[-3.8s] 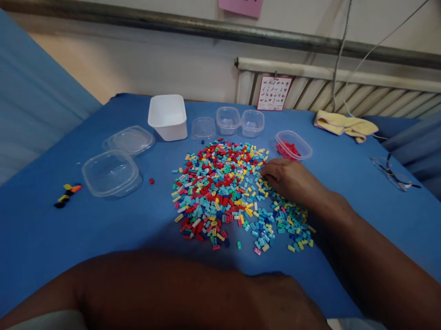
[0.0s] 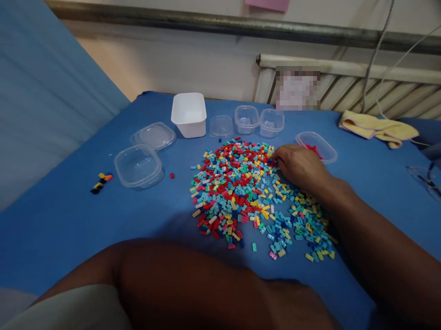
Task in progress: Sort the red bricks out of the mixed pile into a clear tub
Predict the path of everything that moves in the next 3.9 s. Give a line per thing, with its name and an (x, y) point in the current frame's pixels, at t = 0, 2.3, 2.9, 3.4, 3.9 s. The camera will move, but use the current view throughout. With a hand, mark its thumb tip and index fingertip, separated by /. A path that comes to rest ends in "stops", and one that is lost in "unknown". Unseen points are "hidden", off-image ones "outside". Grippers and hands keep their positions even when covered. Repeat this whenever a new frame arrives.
pile of mixed colour bricks: (252, 194) (249, 181) (242, 181) stops
left hand: outside outside (303, 313)/outside outside unknown
right hand: (279, 158)/(273, 159) (231, 213)/(212, 204) (236, 189)/(242, 160) (239, 210)/(235, 179) (238, 225)/(237, 183)

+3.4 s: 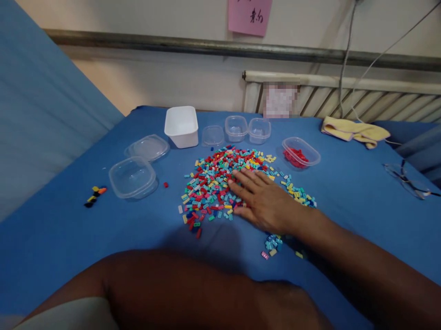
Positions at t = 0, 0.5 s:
right hand: (232, 215)/(227, 185) (231, 229)/(230, 189)

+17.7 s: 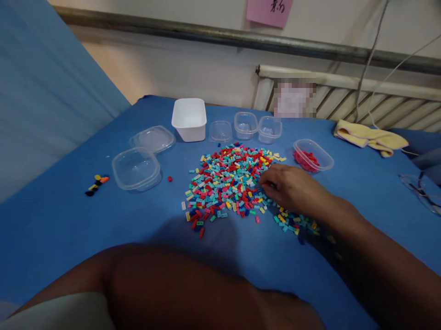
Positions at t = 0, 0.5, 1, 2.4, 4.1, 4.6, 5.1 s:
right hand: (267, 184)/(264, 190) (306, 150)/(303, 145) (254, 190)/(247, 194) (266, 190)/(261, 194) (258, 201)/(256, 208) (320, 148)/(308, 143) (250, 208)/(242, 209)

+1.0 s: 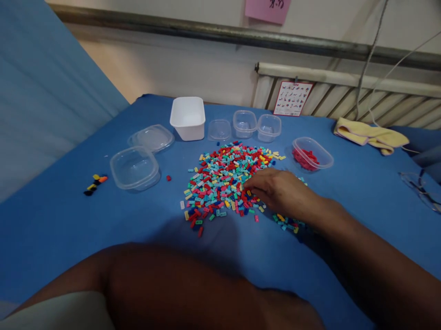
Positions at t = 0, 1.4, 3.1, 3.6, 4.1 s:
right hand: (253, 189)/(246, 193) (265, 189)/(260, 193) (257, 200)/(255, 207) (319, 146)/(307, 141) (249, 207)/(241, 209)

